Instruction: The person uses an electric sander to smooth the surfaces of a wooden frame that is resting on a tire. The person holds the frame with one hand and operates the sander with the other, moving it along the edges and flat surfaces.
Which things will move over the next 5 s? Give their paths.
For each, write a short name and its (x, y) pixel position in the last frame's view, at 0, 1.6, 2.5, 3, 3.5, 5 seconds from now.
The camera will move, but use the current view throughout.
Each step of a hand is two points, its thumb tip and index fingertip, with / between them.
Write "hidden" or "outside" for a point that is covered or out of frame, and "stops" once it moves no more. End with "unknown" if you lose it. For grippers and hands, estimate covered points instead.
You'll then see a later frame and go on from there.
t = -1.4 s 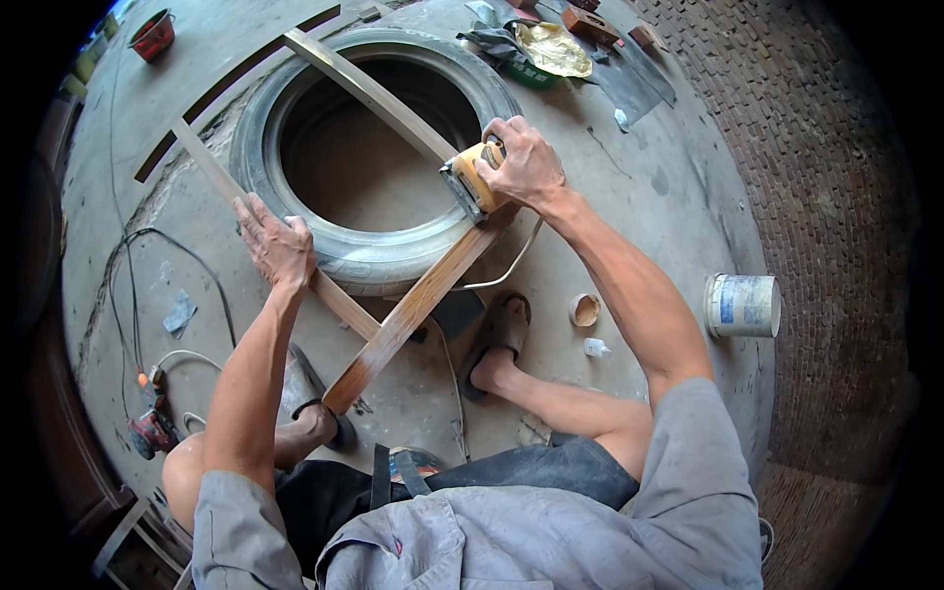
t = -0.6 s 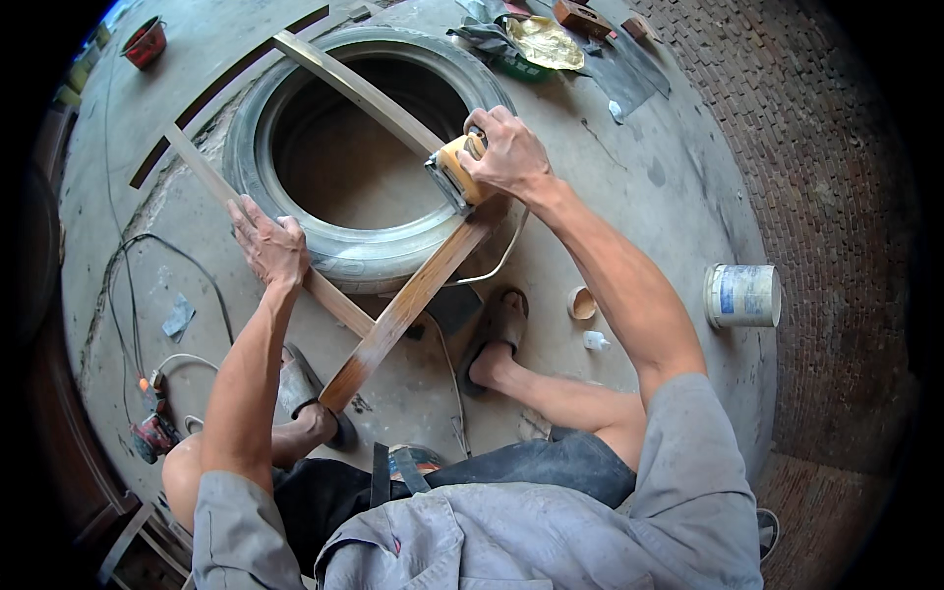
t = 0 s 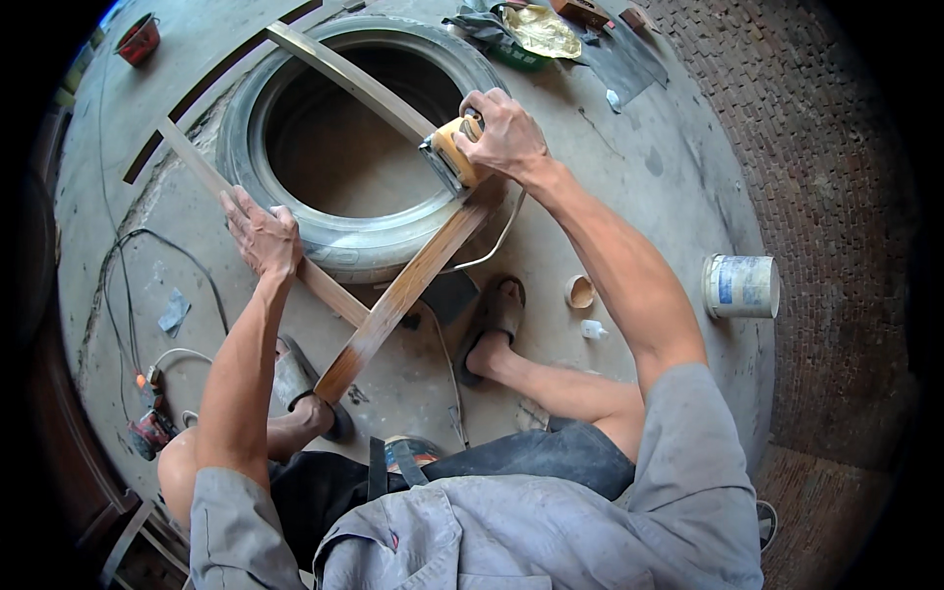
yellow electric palm sander: (456, 153) (496, 206) (539, 138) (522, 139) (510, 150) (533, 133)
right hand: (459, 134)/(467, 114) (505, 194)/(512, 170) (537, 117)/(554, 103) (524, 115)/(542, 98) (515, 126)/(531, 108) (526, 108)/(542, 96)

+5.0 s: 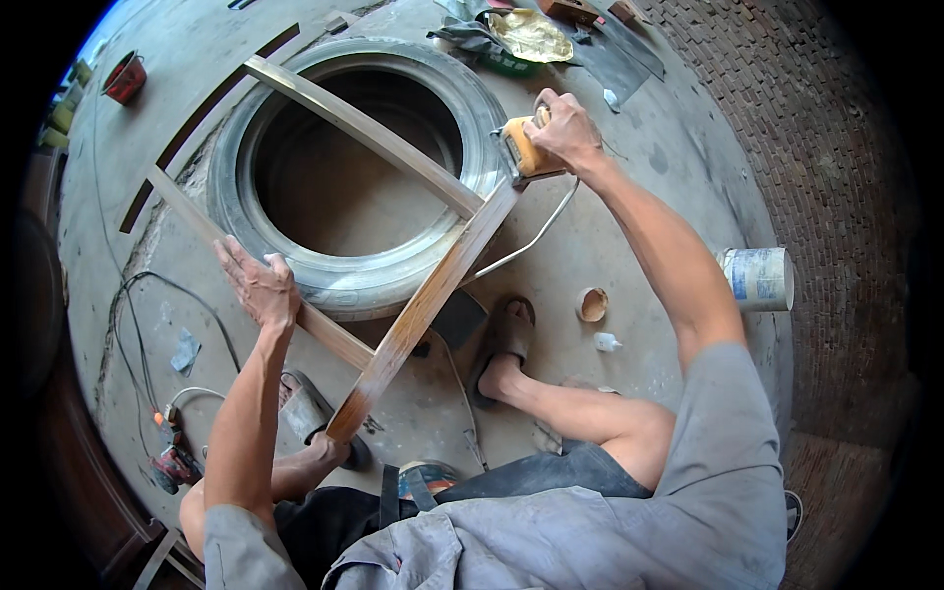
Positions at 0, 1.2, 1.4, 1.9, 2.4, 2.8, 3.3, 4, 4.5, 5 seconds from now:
yellow electric palm sander: (531, 149) (424, 323) (410, 346) (344, 430) (337, 441) (346, 443) (356, 434) (350, 440) (354, 433) (415, 347)
left hand: (265, 255)/(225, 238) (272, 241)/(252, 243) (261, 322)/(282, 340) (316, 407)/(355, 384) (309, 408)/(361, 380) (305, 408)/(362, 379) (304, 407)/(363, 380) (303, 408)/(360, 382) (302, 409)/(360, 386) (319, 399)/(360, 390)
right hand: (522, 123)/(537, 107) (423, 313)/(423, 286) (411, 338)/(407, 315) (356, 433)/(340, 421) (357, 444)/(339, 435) (370, 446)/(348, 439) (380, 440)/(361, 432) (376, 445)/(357, 438) (382, 441)/(361, 432) (420, 338)/(417, 314)

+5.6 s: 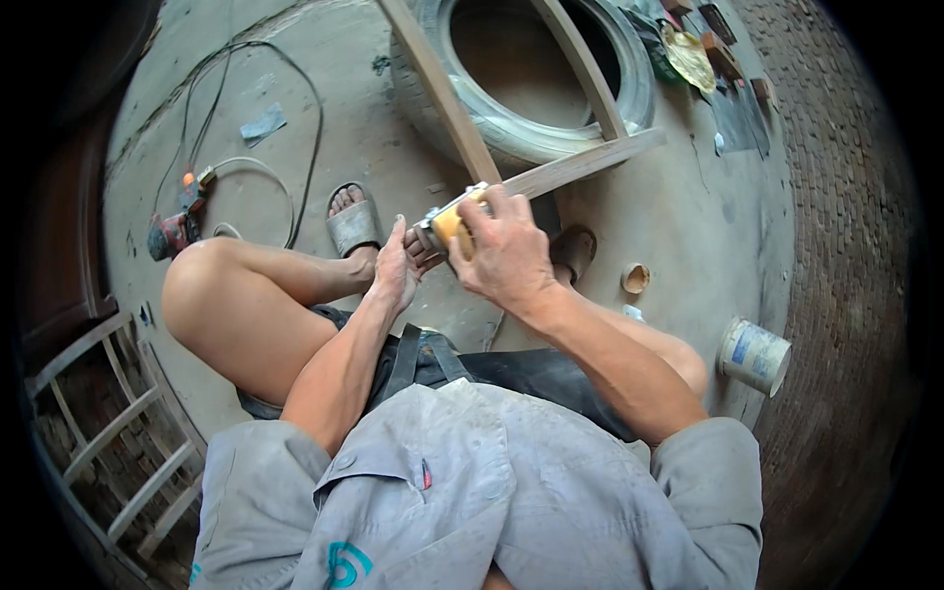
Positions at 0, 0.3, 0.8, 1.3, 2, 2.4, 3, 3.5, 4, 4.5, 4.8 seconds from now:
yellow electric palm sander: (457, 224) (471, 235) (463, 243) (474, 233) (496, 217) (490, 215) (474, 219) (469, 230) (447, 240) (444, 239) (460, 240)
left hand: (400, 217)/(435, 223) (393, 216)/(441, 222) (389, 214)/(445, 221) (386, 214)/(445, 221) (386, 213)/(448, 222) (384, 214)/(446, 221) (380, 215)/(446, 223) (383, 214)/(451, 219) stops
right hand: (464, 240)/(470, 210) (478, 244)/(484, 217) (472, 252)/(480, 227) (480, 241)/(489, 215) (497, 221)/(508, 192) (491, 218)/(501, 189) (482, 227)/(489, 197) (490, 252)/(483, 235) (472, 264)/(457, 250) (474, 264)/(456, 247) (487, 266)/(474, 250)

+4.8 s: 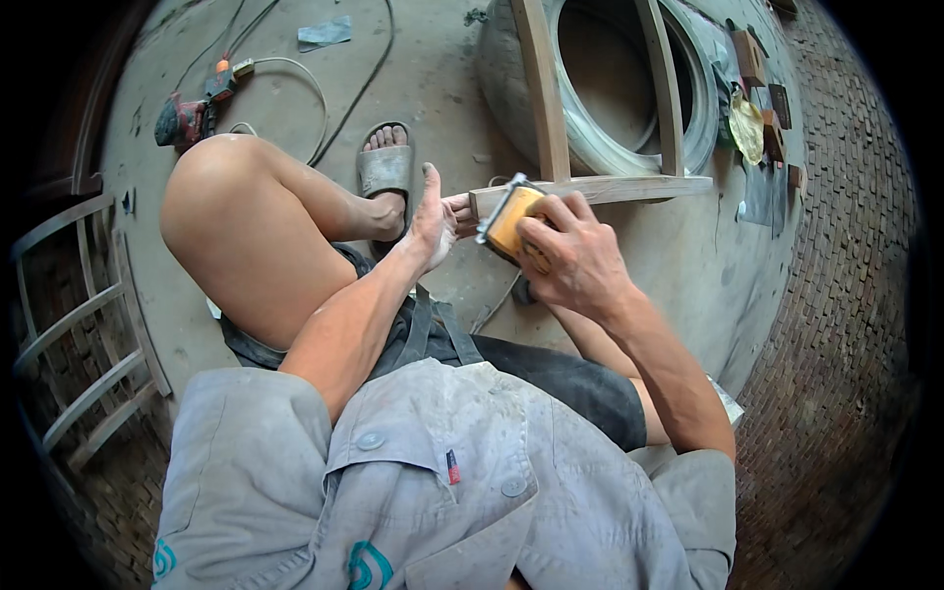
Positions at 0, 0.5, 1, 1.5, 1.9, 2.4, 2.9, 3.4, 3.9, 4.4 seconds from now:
yellow electric palm sander: (515, 221) (498, 218) (495, 217) (528, 211) (557, 190) (609, 190) (577, 213) (573, 210) (581, 205) (601, 201)
left hand: (426, 164)/(493, 198) (423, 163)/(494, 197) (422, 162)/(495, 197) (422, 164)/(493, 197) (453, 171)/(486, 198) (563, 175)/(554, 122) (549, 227)/(604, 183) (552, 224)/(592, 199) (560, 214)/(594, 196) (581, 209)/(617, 190)
right hand: (532, 256)/(527, 237) (515, 253)/(505, 232) (511, 253)/(502, 226) (541, 234)/(548, 215) (558, 205)/(571, 182) (609, 174)/(631, 161) (579, 234)/(604, 184) (576, 252)/(587, 237) (561, 250)/(573, 233) (564, 253)/(572, 237)

